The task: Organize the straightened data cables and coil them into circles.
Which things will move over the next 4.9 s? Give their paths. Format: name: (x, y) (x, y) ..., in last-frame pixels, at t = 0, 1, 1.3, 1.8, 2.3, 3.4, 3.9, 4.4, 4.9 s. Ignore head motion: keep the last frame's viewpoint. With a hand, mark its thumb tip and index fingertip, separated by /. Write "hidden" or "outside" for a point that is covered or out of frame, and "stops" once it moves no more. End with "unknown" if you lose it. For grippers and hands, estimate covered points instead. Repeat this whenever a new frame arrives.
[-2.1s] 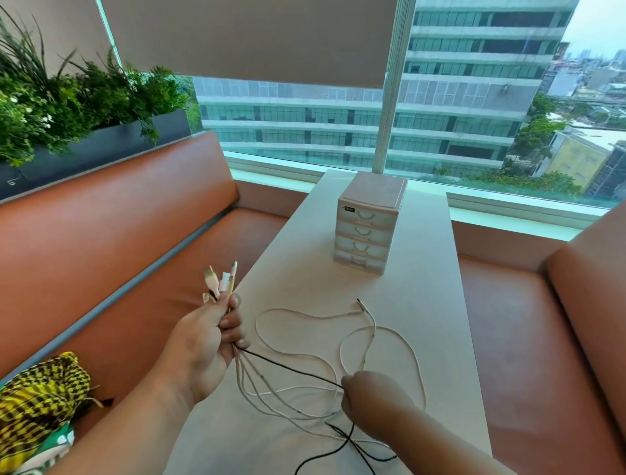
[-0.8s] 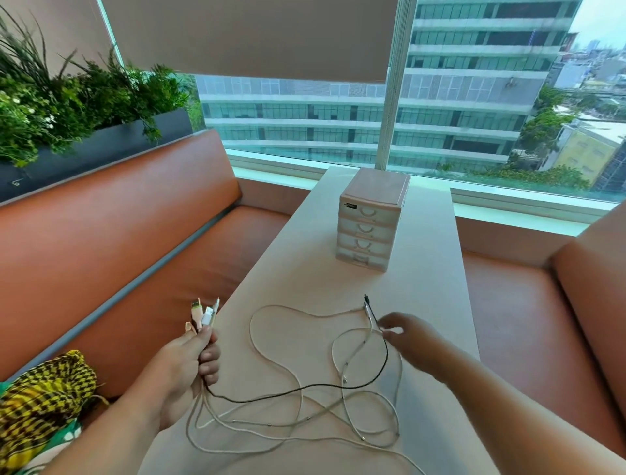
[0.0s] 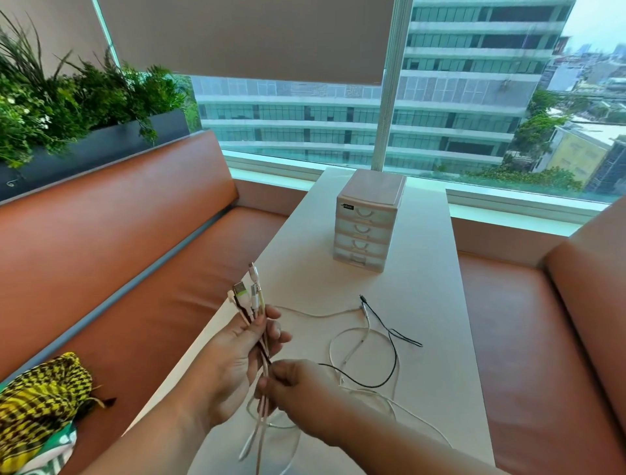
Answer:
bunch of white and black data cables: (269, 377) (279, 372) (277, 372) (273, 373) (273, 373) (270, 380) (268, 385) (265, 378) (283, 362)
left hand: (264, 313)/(280, 314) (269, 319)/(281, 310) (255, 311)/(264, 308) (260, 307)/(273, 302) (261, 303)/(276, 308) (261, 299)/(280, 312) (271, 299)/(274, 337) (269, 290)/(268, 325) (260, 300)/(272, 291)
right hand: (263, 381)/(260, 401) (282, 378)/(288, 400) (281, 376)/(287, 401) (270, 356)/(270, 358) (268, 346)/(274, 354) (269, 353)/(280, 349) (281, 323)/(276, 296) (257, 357)/(244, 375) (279, 367)/(294, 395)

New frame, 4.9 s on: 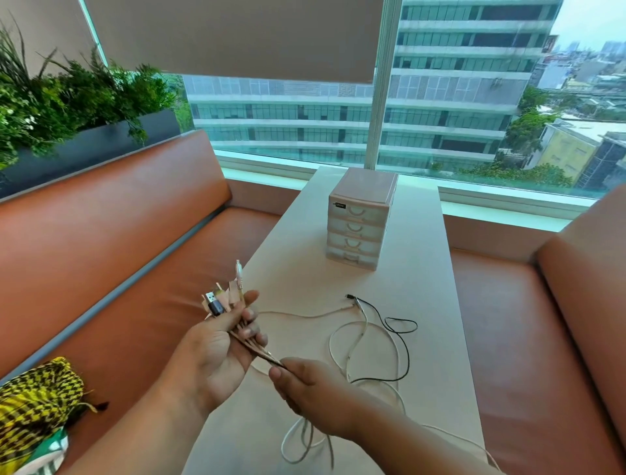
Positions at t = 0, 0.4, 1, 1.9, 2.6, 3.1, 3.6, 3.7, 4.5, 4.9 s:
bunch of white and black data cables: (274, 362) (275, 364) (280, 376) (289, 367) (269, 354) (259, 365) (266, 368) (271, 379) (279, 374) (278, 401)
left hand: (250, 301)/(262, 291) (228, 290)/(239, 287) (195, 286)/(196, 310) (143, 307)/(155, 325) (245, 307)/(254, 306) (244, 308)/(266, 311) (224, 315)/(235, 337) (214, 315)/(224, 336) (229, 327)/(256, 329) (251, 332)/(263, 352)
right hand: (270, 368)/(285, 396) (269, 371)/(288, 402) (282, 382)/(317, 407) (331, 375)/(359, 390) (261, 346)/(273, 376) (249, 364)/(268, 395) (262, 369)/(279, 394) (270, 381)/(293, 402) (289, 379)/(306, 399) (268, 407)/(296, 410)

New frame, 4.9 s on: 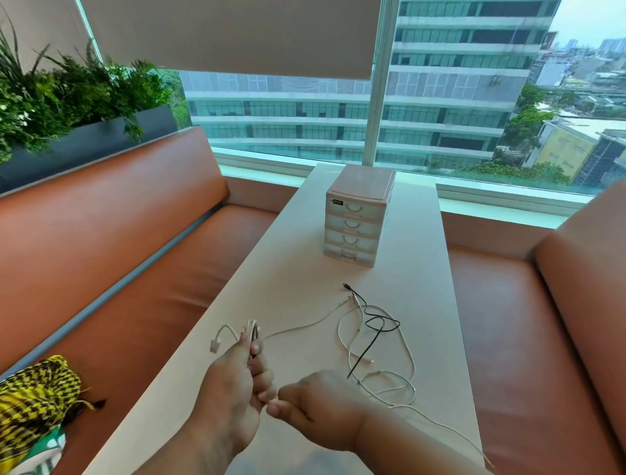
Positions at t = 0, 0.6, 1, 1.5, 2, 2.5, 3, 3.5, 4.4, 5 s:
bunch of white and black data cables: (274, 397) (281, 398) (284, 390) (284, 378) (279, 377) (274, 365) (272, 363) (278, 366) (304, 403) (315, 397)
left hand: (247, 329)/(258, 348) (227, 325)/(236, 343) (203, 316)/(214, 335) (187, 313)/(195, 333) (177, 317)/(185, 338) (150, 320)/(157, 333) (153, 313)/(166, 331) (167, 320)/(177, 339) (213, 381)/(212, 383) (313, 361)/(324, 372)
right hand: (263, 403)/(292, 406) (293, 403)/(307, 404) (311, 399)/(319, 395) (331, 376)/(342, 375) (354, 372)/(361, 366) (365, 364)/(367, 353) (367, 355)/(383, 353) (363, 338)/(378, 352) (342, 380)/(376, 402) (327, 391)/(358, 408)

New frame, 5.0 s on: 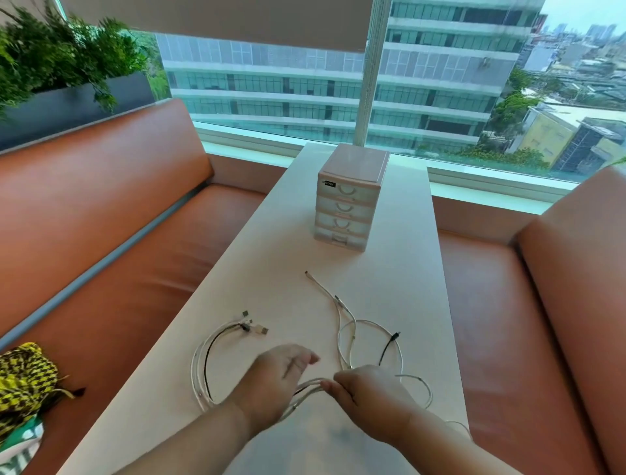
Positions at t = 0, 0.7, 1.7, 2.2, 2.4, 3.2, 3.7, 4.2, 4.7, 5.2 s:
bunch of white and black data cables: (308, 387) (307, 391) (311, 381) (308, 391) (284, 391) (297, 389) (296, 391) (291, 386) (277, 377) (277, 372)
left hand: (306, 351)/(317, 361) (300, 372)/(272, 405) (312, 380)/(281, 400) (303, 387)/(269, 410) (281, 365)/(258, 401) (315, 369)/(288, 407) (301, 373)/(269, 406) (294, 373)/(261, 405) (275, 359)/(244, 395) (275, 355)/(246, 387)
right hand: (321, 381)/(352, 397) (342, 396)/(346, 392) (345, 388)/(341, 371) (364, 381)/(360, 370) (342, 365)/(374, 393) (351, 386)/(356, 375) (390, 375)/(383, 359) (406, 367)/(416, 367) (421, 358)/(432, 363) (405, 350)/(429, 372)

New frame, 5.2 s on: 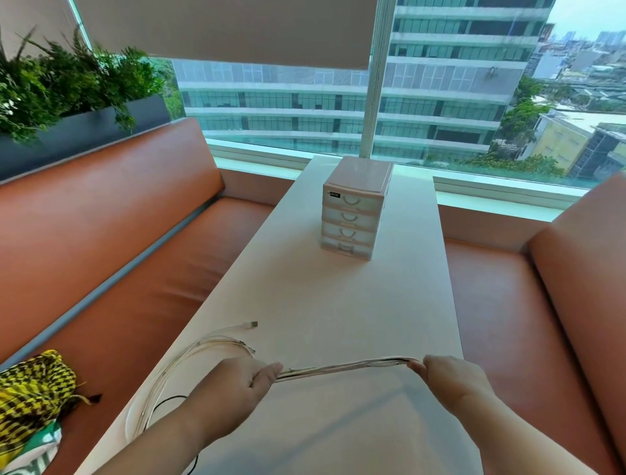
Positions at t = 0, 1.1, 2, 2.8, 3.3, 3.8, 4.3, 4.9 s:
bunch of white and black data cables: (284, 376) (285, 372) (299, 397) (297, 408) (291, 399) (305, 381) (286, 363) (268, 386)
left hand: (280, 358)/(253, 389) (282, 358)/(259, 387) (323, 383)/(290, 409) (301, 400)/(265, 423) (294, 386)/(262, 413) (311, 364)/(291, 395) (281, 348)/(275, 361) (215, 335)/(217, 343)
right hand: (410, 356)/(434, 379) (442, 361)/(429, 328) (349, 354)/(353, 352) (423, 370)/(416, 368) (416, 359)/(418, 375) (333, 378)/(309, 353) (295, 362)/(314, 374) (302, 393)/(345, 405)

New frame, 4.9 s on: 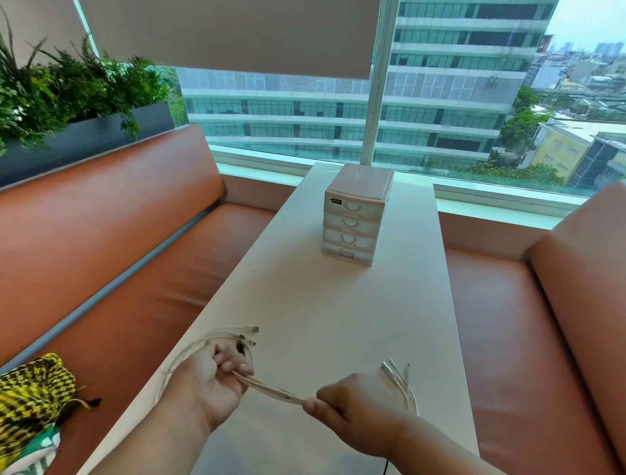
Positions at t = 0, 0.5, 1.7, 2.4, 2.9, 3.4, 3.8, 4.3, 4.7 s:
bunch of white and black data cables: (269, 390) (269, 392) (267, 422) (267, 464) outside outside (246, 446) (248, 456) (252, 468)
left hand: (217, 339)/(219, 346) (178, 311)/(188, 332) (168, 403)/(172, 432) unknown
right hand: (303, 397)/(346, 410) (343, 394)/(364, 403) (379, 328)/(400, 327) (408, 329)/(401, 332) (330, 351)/(316, 346) (222, 444)/(230, 444) (233, 438)/(241, 452) (245, 465)/(263, 470) (235, 340)/(221, 357)

